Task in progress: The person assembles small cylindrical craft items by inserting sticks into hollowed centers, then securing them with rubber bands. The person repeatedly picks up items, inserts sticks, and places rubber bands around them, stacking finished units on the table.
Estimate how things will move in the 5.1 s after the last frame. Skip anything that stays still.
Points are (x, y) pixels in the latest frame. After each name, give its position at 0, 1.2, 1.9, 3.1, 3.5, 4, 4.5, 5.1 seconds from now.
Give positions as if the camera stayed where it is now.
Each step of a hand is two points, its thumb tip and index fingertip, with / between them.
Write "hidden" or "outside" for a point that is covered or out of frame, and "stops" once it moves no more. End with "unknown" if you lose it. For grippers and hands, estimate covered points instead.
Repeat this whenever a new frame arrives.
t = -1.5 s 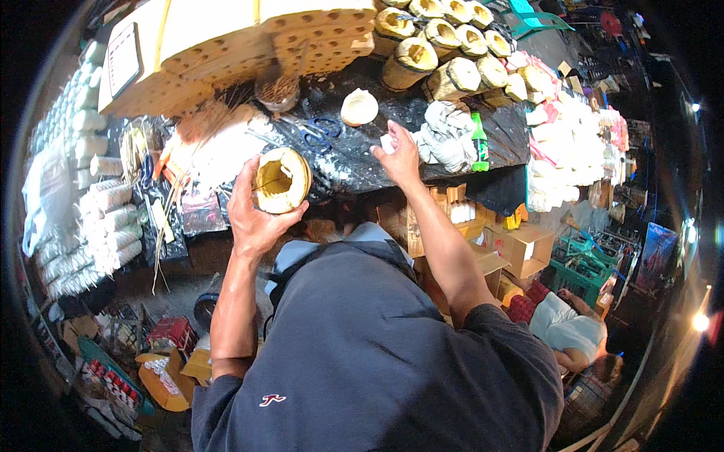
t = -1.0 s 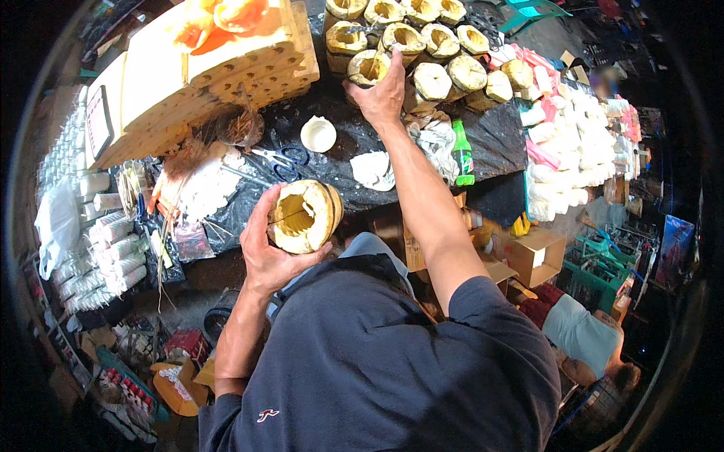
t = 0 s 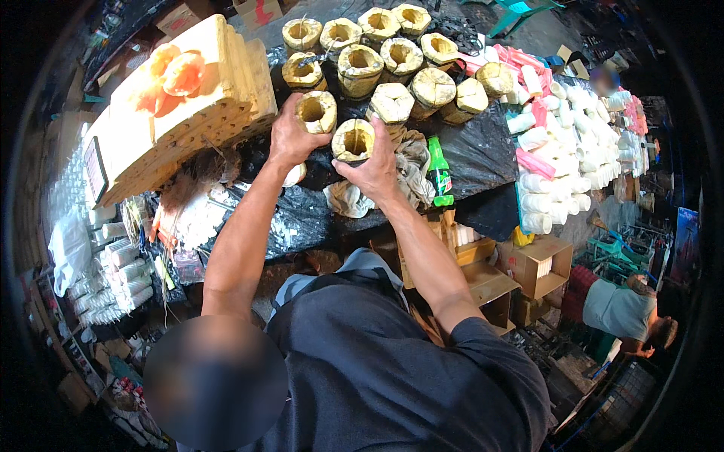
open yellow cylindrical mold: (354, 141) (352, 136) (352, 136) (376, 98) (366, 107) stops
banded yellow hexagonal mold: (390, 105) (384, 106) (409, 180) (240, 262) (234, 255) (227, 242) stops
bundle of long thin wick sticks: (157, 271) (157, 271) (157, 271) (157, 271) (157, 271) (157, 271) (158, 293) (165, 282)
left hand: (330, 133)/(305, 94) (336, 189)/(329, 155) (325, 261)/(313, 214) (269, 272)/(223, 250) (267, 258)/(220, 238) (258, 250)/(218, 223) (180, 256)/(176, 251) (182, 238)/(180, 237)
right hand: (337, 164)/(376, 116) (387, 121)/(386, 80) (426, 205)/(445, 121) (367, 107)/(392, 63) (287, 253)/(283, 226) (275, 235)/(278, 233) (294, 267)/(285, 239) (283, 284)/(282, 262)

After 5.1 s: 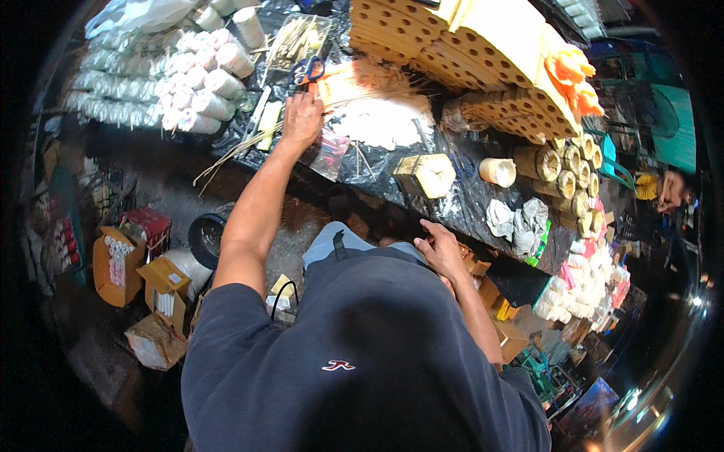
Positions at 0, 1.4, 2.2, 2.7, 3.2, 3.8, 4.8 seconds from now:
bundle of long thin wick sticks: (260, 136) (450, 212) (442, 217) (411, 219) (425, 211) (430, 213) (425, 223)
left hand: (319, 111)/(316, 108) (388, 237)/(389, 231) (390, 230)/(390, 233) (363, 222)/(362, 225) (389, 216)/(388, 220) (394, 220)/(394, 221) (378, 229)/(381, 217)
right hand: (418, 242)/(424, 222) (466, 191)/(462, 186) (478, 203)/(477, 200) (456, 219)/(455, 212) (449, 206)/(451, 191) (455, 198)/(447, 193) (453, 208)/(452, 210)

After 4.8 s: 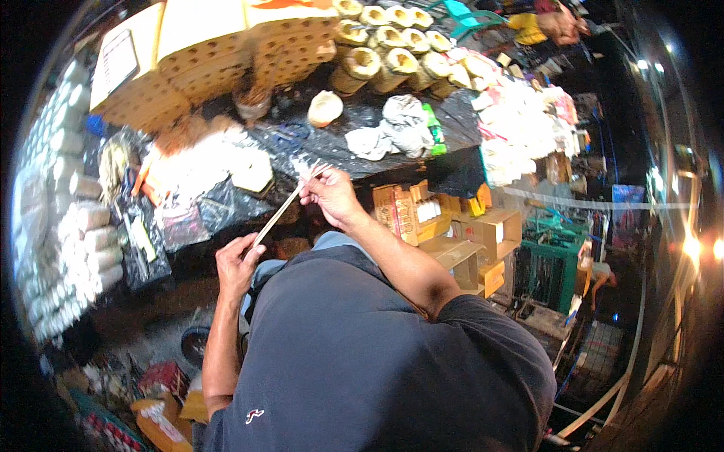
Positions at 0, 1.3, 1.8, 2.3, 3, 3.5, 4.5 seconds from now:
banded yellow hexagonal mold: (251, 172) (253, 169) (268, 177) (277, 179) (270, 181) stops
bundle of long thin wick sticks: (281, 211) (226, 212) (266, 185) (278, 182) (284, 195) (275, 199) (277, 191)
blue-handled scissors: (288, 136) (288, 136) (288, 136) (288, 136) (288, 136) (288, 136) (309, 155)
left hand: (260, 246)/(256, 235) (223, 250)/(229, 246) (247, 221)/(251, 223) (257, 208)/(260, 206) (267, 219)/(271, 224) (254, 227)/(254, 230) (250, 225)/(250, 217)
right hand: (300, 177)/(302, 179) (252, 188)/(266, 134) (275, 157)/(280, 152) (287, 169)/(296, 155) (294, 183)/(294, 185) (291, 173)/(292, 174) (321, 168)/(324, 156)

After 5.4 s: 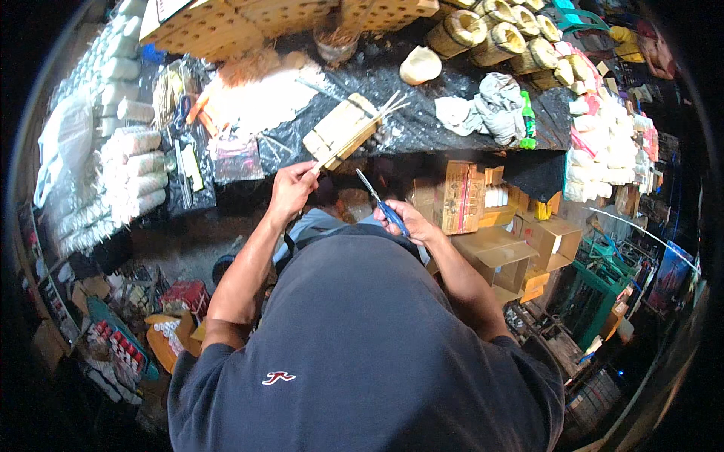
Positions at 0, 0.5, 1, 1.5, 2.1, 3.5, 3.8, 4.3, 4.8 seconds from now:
bundle of long thin wick sticks: (354, 137) (356, 139) (353, 137) (388, 144) (396, 175) (285, 207) (187, 231) (211, 203) (167, 207)
blue-handled scissors: (384, 207) (344, 211) (337, 209) (379, 211) (421, 166) (479, 164) (536, 114) (529, 119) (529, 119)
left hand: (315, 171)/(321, 171) (316, 170)/(319, 163) (311, 174)/(314, 168) (363, 178)/(363, 173) (408, 138)/(409, 136) (248, 211)/(251, 195) (120, 216)/(113, 191) (155, 171)/(153, 143) (68, 181)/(67, 161)
right hand: (382, 211)/(379, 217) (341, 234)/(339, 222) (330, 228)/(332, 215) (369, 240)/(375, 217) (418, 184)/(412, 175) (470, 161)/(474, 162) (523, 115)/(536, 124) (283, 192)/(275, 131) (176, 240)/(178, 238)

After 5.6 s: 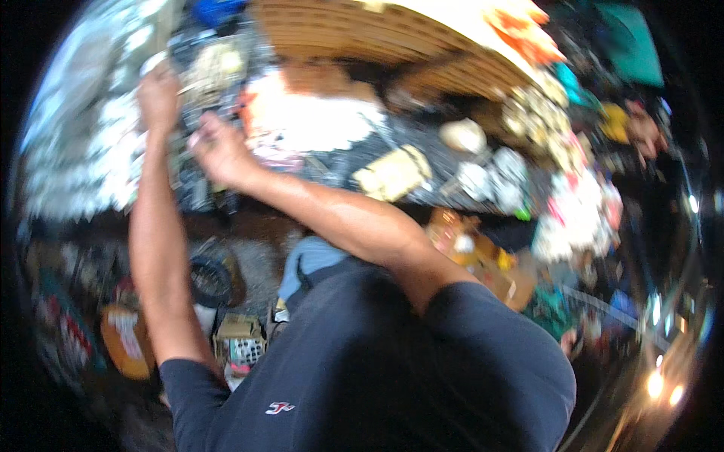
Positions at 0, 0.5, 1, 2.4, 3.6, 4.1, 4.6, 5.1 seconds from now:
banded yellow hexagonal mold: (393, 174) (402, 178) (381, 167) (453, 161) (467, 167) (451, 152) (457, 157) (420, 172)
bundle of long thin wick sticks: (178, 113) (207, 112) stops
single thin wick stick: hidden hidden (454, 196) (492, 182) (483, 194) (430, 99) (450, 102) (430, 148)
left hand: (177, 69)/(176, 72) (383, 196)/(378, 160) (393, 187)/(385, 147) (456, 190)/(456, 139) (477, 189)/(481, 155) (426, 124)/(437, 115) (439, 133)/(445, 119) (429, 187)/(419, 158)
right hand: (204, 139)/(208, 123) (464, 199)/(462, 201) (464, 184)/(462, 187) (472, 165)/(474, 161) (487, 160)/(486, 157) (521, 205)/(523, 198) (501, 203)/(503, 196) (424, 195)/(414, 194)

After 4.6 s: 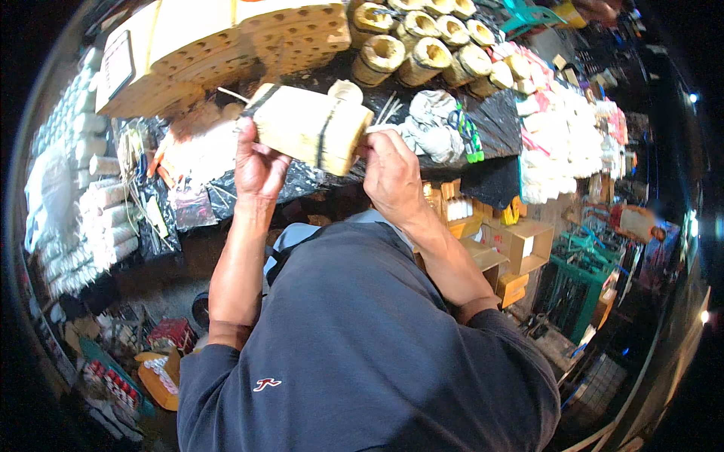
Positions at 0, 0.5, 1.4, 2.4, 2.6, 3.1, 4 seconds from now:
banded yellow hexagonal mold: (308, 128) (286, 161) (269, 164) (277, 178) stops
single thin wick stick: (232, 94) (263, 138) (304, 194) hidden hidden hidden hidden
left hand: (246, 123)/(265, 103) (294, 172)/(271, 149) (265, 165)/(252, 149) (286, 193)/(280, 181) (286, 191)/(271, 169) (281, 187)/(257, 169) (281, 187)/(257, 165)
right hand: (367, 151)/(364, 143) (331, 177)/(322, 180) (307, 188)/(302, 195) (299, 202)/(297, 199) (298, 204)/(296, 201) (300, 204)/(301, 207) (328, 189)/(326, 173)

